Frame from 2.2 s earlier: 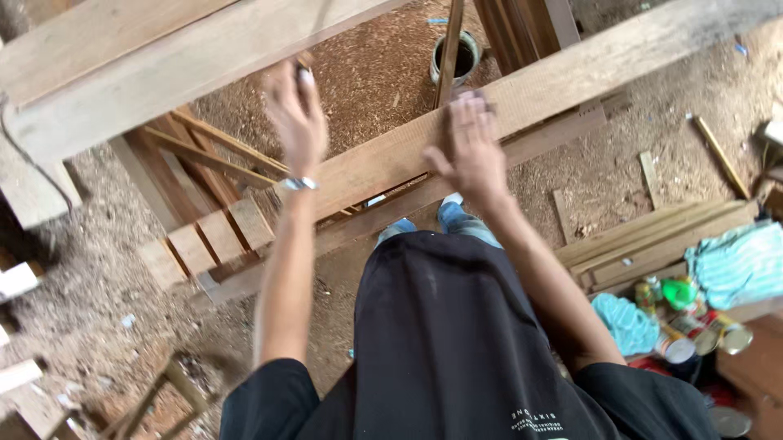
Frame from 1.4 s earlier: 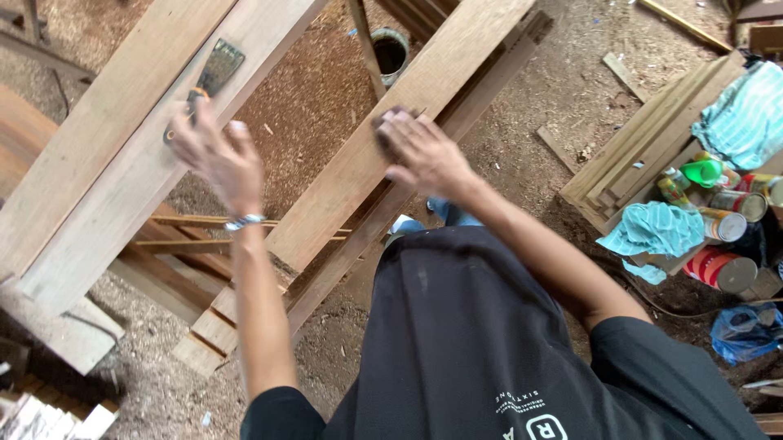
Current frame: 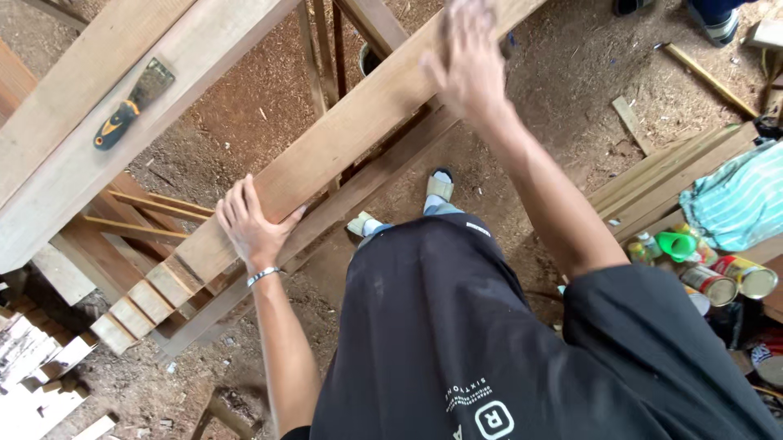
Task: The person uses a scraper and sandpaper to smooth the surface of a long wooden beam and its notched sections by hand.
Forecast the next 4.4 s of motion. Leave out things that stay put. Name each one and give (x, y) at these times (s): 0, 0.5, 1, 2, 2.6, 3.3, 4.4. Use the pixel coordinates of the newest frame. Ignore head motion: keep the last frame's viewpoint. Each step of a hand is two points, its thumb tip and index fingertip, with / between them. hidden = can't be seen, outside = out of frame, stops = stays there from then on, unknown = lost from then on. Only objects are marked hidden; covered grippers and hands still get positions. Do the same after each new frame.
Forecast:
folded brown sandpaper: (467, 17) hidden hidden (419, 176) (283, 189) (250, 166) (183, 231)
left hand: (306, 209)/(246, 176) (310, 209)/(248, 182) (308, 213)/(247, 186) (312, 234)/(264, 188) (304, 229)/(252, 198) (226, 260)/(195, 249) (194, 292)/(168, 288)

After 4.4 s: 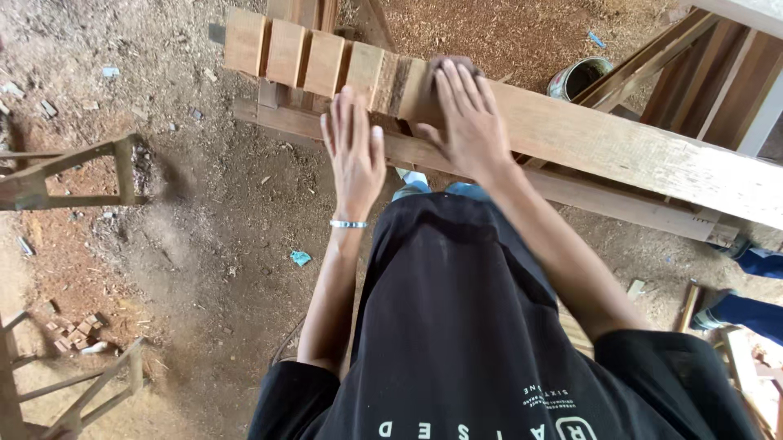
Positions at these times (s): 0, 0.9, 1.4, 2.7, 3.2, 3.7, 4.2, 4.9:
folded brown sandpaper: (451, 75) (345, 73) (353, 78) (353, 58) (356, 57) (375, 68) (380, 83) (385, 62)
left hand: (376, 128)/(358, 93) (376, 99)/(339, 71) (357, 98)/(347, 74) (354, 56)/(345, 39) (359, 59)/(354, 51) (394, 86)/(391, 63) (392, 98)/(393, 76) (394, 84)/(396, 69)
right hand: (414, 133)/(434, 77) (445, 93)/(454, 62) (445, 93)/(453, 63) (473, 93)/(497, 72) (478, 91)/(500, 69) (479, 92)/(501, 68) (483, 95)/(503, 70) (460, 141)/(497, 60)

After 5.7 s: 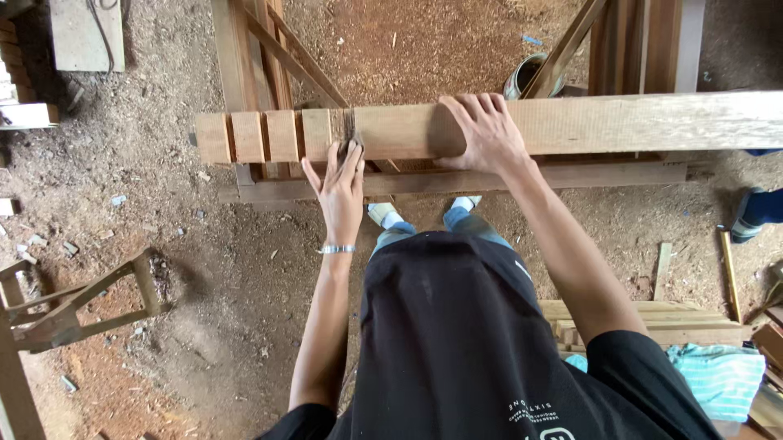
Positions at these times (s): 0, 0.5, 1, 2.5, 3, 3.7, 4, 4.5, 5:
folded brown sandpaper: (351, 149) (345, 130) (336, 115) (320, 129) (316, 113) (317, 155) (315, 112) (309, 120) (320, 138)
left hand: (362, 157)/(361, 143) (359, 146)/(358, 127) (348, 136)/(346, 115) (328, 141)/(327, 125) (323, 130)/(324, 111) (322, 167)/(323, 144) (324, 122)/(322, 103) (319, 132)/(317, 115) (331, 145)/(331, 127)
right hand: (438, 166)/(447, 92) (436, 159)/(443, 92) (429, 154)/(435, 85) (426, 160)/(422, 89) (424, 162)/(421, 87) (420, 160)/(416, 90) (421, 161)/(422, 88) stops

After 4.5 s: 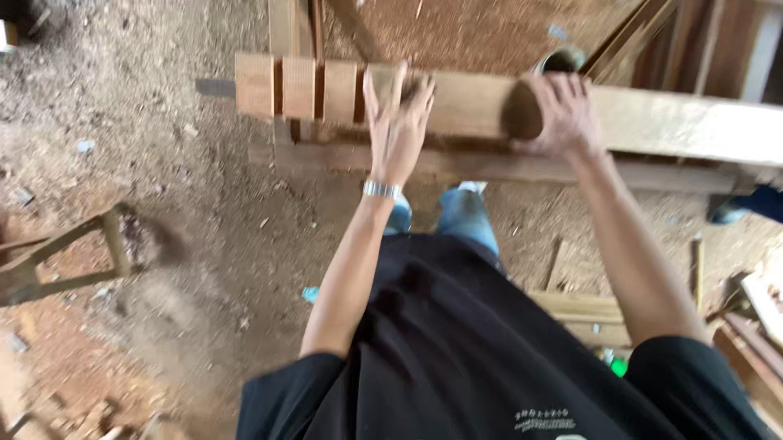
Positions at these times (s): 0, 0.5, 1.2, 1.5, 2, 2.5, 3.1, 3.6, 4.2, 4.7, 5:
folded brown sandpaper: (420, 87) (422, 108) (429, 74) (423, 129) (418, 131) (424, 107) (422, 132) (420, 112) (423, 126) (421, 99) (423, 136)
left hand: (428, 101)/(430, 82) (432, 118)/(437, 99) (438, 93)/(441, 73) (432, 146)/(435, 122) (427, 145)/(432, 121) (436, 129)/(440, 103) (428, 144)/(435, 121) (429, 122)/(436, 100) (426, 133)/(436, 111) (432, 117)/(438, 94) (430, 153)/(437, 131)

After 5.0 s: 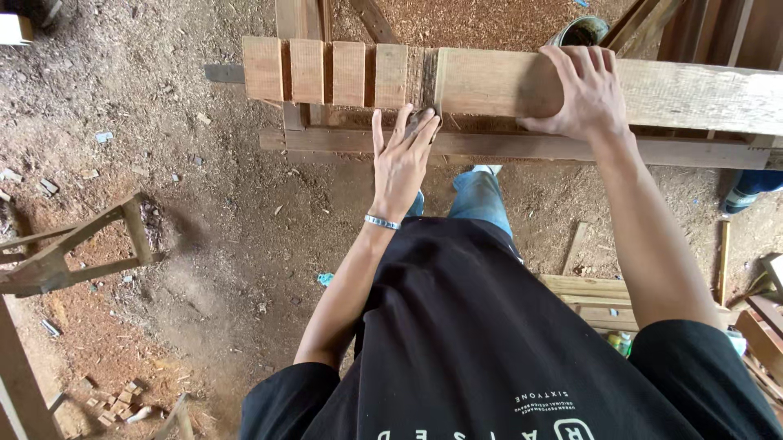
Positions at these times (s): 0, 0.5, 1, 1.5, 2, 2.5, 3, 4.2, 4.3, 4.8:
folded brown sandpaper: (423, 122) (406, 124) (418, 81) (423, 53) (435, 137) (433, 152) (429, 185) (425, 104) (427, 115) (450, 150)
left hand: (431, 139)/(438, 117) (415, 136)/(416, 117) (417, 95)/(416, 71) (420, 64)/(418, 38) (438, 106)/(429, 48) (436, 122)/(433, 67) (435, 155)/(432, 99) (416, 120)/(406, 95) (420, 129)/(410, 104) (442, 142)/(442, 103)
right hand: (527, 127)/(549, 46) (529, 130)/(551, 48) (527, 129)/(552, 46) (526, 127)/(552, 47) (526, 127)/(552, 48) (528, 128)/(552, 48) (526, 127)/(551, 47) (528, 127)/(559, 49) (528, 124)/(561, 46) (458, 145)/(463, 130)

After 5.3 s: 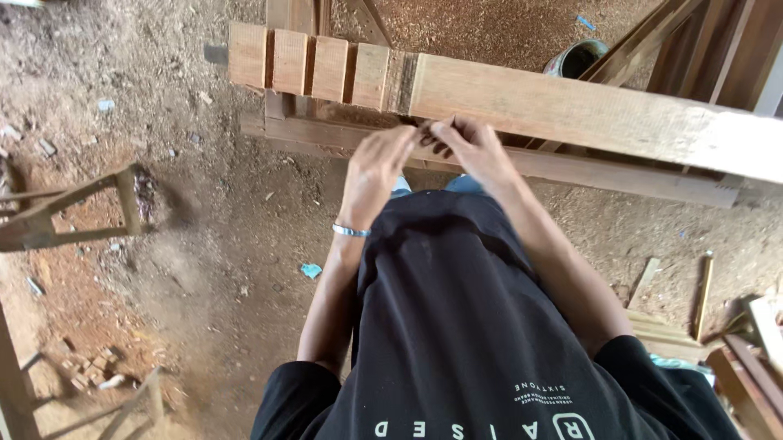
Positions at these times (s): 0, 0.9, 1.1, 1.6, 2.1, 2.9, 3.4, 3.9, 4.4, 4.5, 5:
folded brown sandpaper: (433, 139) (376, 81) (382, 93) (393, 67) (391, 70) (393, 51) (402, 49) (425, 91) (400, 79) (400, 83) (396, 64)
left hand: (411, 147)/(407, 124) (373, 73)/(373, 68) (382, 85)/(376, 67) (407, 67)/(389, 35) (389, 96)/(399, 61) (400, 63)/(397, 75) (409, 79)/(406, 71) (423, 114)/(423, 80) (414, 89)/(401, 76) (412, 96)/(399, 79) (401, 93)/(396, 84)
right hand: (442, 127)/(438, 134) (501, 60)/(509, 50) (503, 58)/(512, 42) (506, 61)/(514, 43) (504, 63)/(514, 45) (488, 66)/(502, 53) stops

